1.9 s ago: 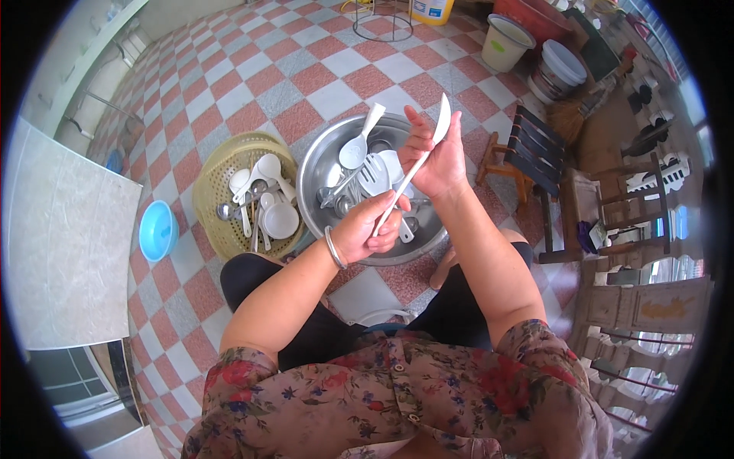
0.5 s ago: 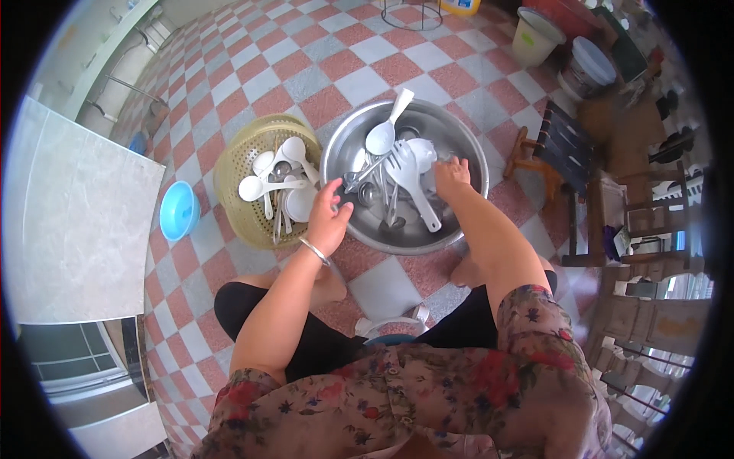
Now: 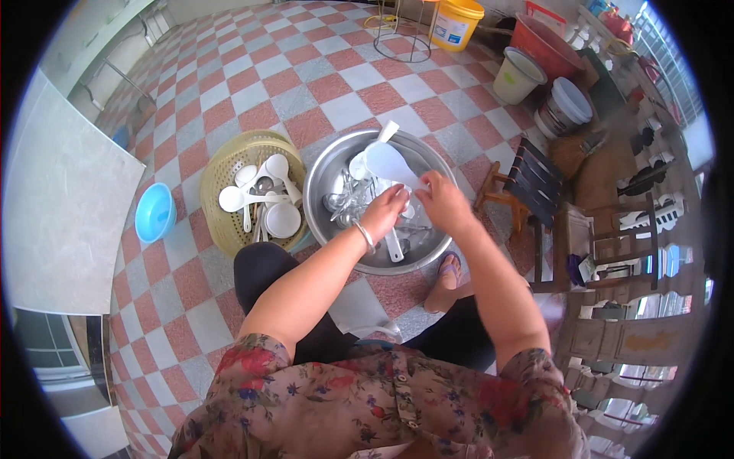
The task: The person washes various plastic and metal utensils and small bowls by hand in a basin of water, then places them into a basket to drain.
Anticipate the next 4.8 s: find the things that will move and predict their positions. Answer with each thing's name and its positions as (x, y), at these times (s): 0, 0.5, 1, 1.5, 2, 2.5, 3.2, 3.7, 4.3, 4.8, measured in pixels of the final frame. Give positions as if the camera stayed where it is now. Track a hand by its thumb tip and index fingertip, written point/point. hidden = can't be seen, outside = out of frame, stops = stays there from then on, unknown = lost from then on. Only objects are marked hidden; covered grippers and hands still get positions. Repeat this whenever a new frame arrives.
pale lavender rice paddle: (393, 168) (396, 156) (399, 174) (392, 160) (411, 173) (420, 175) (393, 164) (408, 160) (414, 170) (424, 180)
left hand: (403, 193)/(406, 194) (380, 159)/(397, 192) (392, 208)/(398, 212) (386, 194)/(394, 206) (388, 201)/(405, 227) (399, 212)/(400, 221) (359, 184)/(392, 214) (388, 199)/(387, 193) (407, 215)/(418, 227) (406, 226)/(414, 236)
right hand: (421, 194)/(426, 185) (397, 174)/(395, 169) (409, 146)/(412, 146) (395, 167)/(391, 164) (435, 142)/(412, 139) (443, 147)/(428, 142) (385, 211)/(382, 170) (408, 164)/(425, 131) (430, 152)/(423, 148) (437, 149)/(434, 143)

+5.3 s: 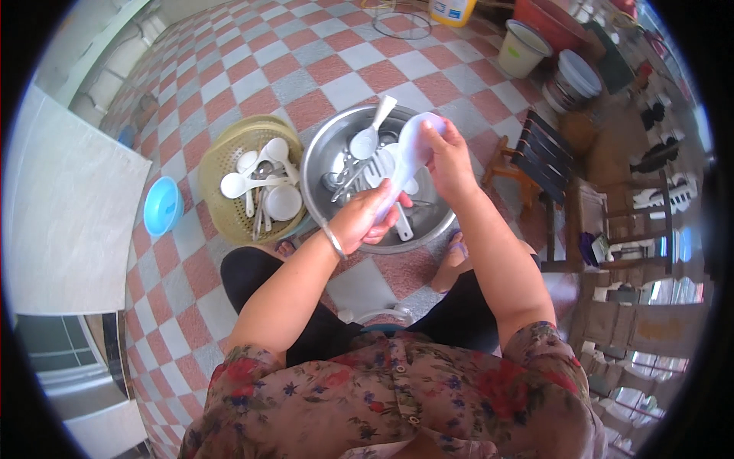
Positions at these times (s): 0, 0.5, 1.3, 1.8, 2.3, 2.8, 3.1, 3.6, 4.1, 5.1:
pale lavender rice paddle: (409, 155) (372, 151) (330, 147) (255, 177) stops
white slotted fork-shaped spatula: (383, 179) (383, 179) (379, 190) (385, 187) (343, 181) (387, 165) (403, 117) (346, 118) (380, 122) (369, 91)
left hand: (389, 180)/(407, 206) (371, 185)/(370, 186) (313, 187)/(311, 167) (297, 186)/(275, 174) (369, 158)/(336, 129) (373, 136)/(373, 144) (412, 201)/(404, 174) (358, 207)/(364, 185) (364, 219)/(373, 201) (364, 189)/(381, 202)
right hand: (427, 126)/(425, 120) (405, 168)/(415, 157) (392, 209)/(395, 189) (391, 195)/(393, 190) (369, 199)/(367, 185) (399, 149)/(402, 137) (432, 116)/(426, 114) (386, 222)/(363, 167) (414, 162)/(398, 121) (467, 115)/(439, 110)

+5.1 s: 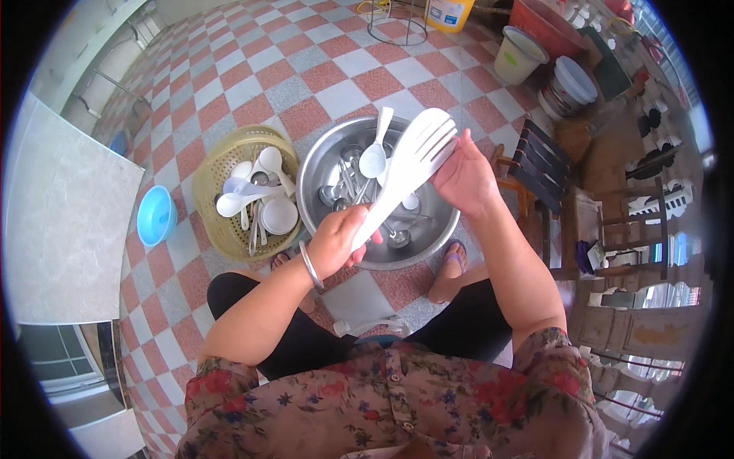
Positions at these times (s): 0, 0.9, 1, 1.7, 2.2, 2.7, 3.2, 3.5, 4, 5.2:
white slotted fork-shaped spatula: (404, 174) (402, 163) (395, 167) (399, 171) (385, 158) (383, 150) (368, 157) (373, 148) (397, 159) (382, 171)
left hand: (362, 208)/(379, 221) (382, 239)/(376, 223) (378, 236)/(371, 220) (378, 228)/(374, 212) (342, 179)/(368, 207) (333, 172)/(367, 193) (329, 172)/(366, 196) (349, 180)/(367, 197) (383, 215)/(386, 224) (394, 207)/(388, 197)
right hand: (466, 130)/(437, 125) (385, 225)/(377, 176) (382, 237)/(363, 189) (423, 173)/(400, 131) (376, 223)/(365, 178) (385, 217)/(364, 196) (383, 230)/(353, 209) (425, 154)/(434, 123) (400, 163)/(393, 160) (399, 176)/(391, 169)

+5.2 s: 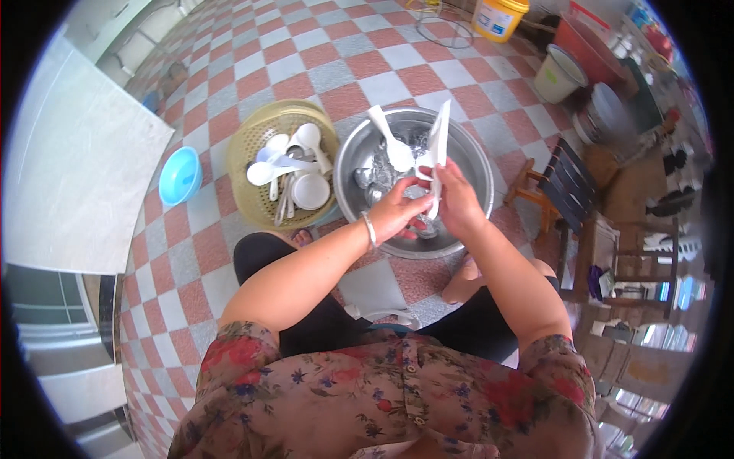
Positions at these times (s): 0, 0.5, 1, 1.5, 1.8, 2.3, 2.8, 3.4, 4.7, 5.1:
white slotted fork-shaped spatula: (438, 155) (377, 150) (325, 143) (288, 140) stops
long steel ladle: hidden hidden (416, 203) (418, 217) (428, 200) (439, 163) (403, 168) (437, 200) (424, 177) (427, 173)
left hand: (432, 197)/(425, 187) (405, 220)/(409, 210) (306, 154)/(326, 163) (346, 148)/(357, 150) (375, 150)/(381, 149) (388, 148)/(391, 146) (383, 135)/(379, 122) (405, 160)/(415, 141) (418, 205)/(425, 210) (414, 209)/(423, 213)
right hand: (439, 169)/(432, 161) (410, 173)/(408, 161) (423, 211)/(424, 197) (430, 222)/(429, 219) (450, 199)/(446, 198) (475, 178)/(472, 174) (441, 200)/(436, 197) (429, 169)/(420, 179) (457, 135)/(453, 130) (455, 134)/(453, 130)

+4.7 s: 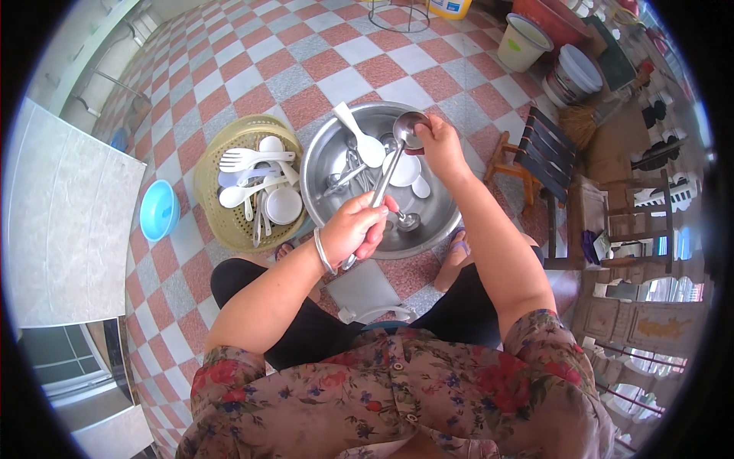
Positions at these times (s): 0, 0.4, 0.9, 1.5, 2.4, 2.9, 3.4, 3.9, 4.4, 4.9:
long steel ladle: (387, 178) (389, 173) (367, 148) (393, 151) (400, 184) (384, 165) (381, 162) (300, 176) (278, 178) (267, 189)
left hand: (384, 208)/(393, 212) (381, 213)/(392, 215) (364, 181)/(373, 187) (387, 199)/(379, 199) (370, 232)/(364, 226) (379, 208)/(374, 203) (370, 211)/(369, 212) (349, 202)/(347, 204) (329, 173)/(336, 175) (264, 153)/(284, 150)
right hand: (417, 126)/(412, 121) (415, 125)/(412, 122) (408, 126)/(400, 115) (397, 138)/(387, 140) (393, 196)/(402, 191) (382, 181)/(381, 178) (378, 176)/(377, 172) (334, 191)/(330, 185) (386, 174)/(386, 168) (401, 224)/(402, 212)

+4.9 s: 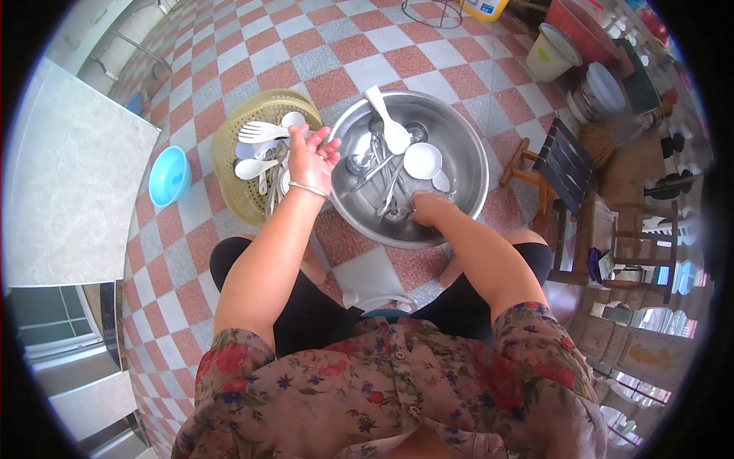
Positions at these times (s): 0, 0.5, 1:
long steel ladle: (289, 163) (275, 173) (275, 173)
left hand: (291, 127)/(310, 127) (322, 118)/(336, 118) (345, 128)/(354, 128)
right hand: (417, 215)/(418, 204) (414, 195)/(419, 185) (428, 160)/(439, 156)

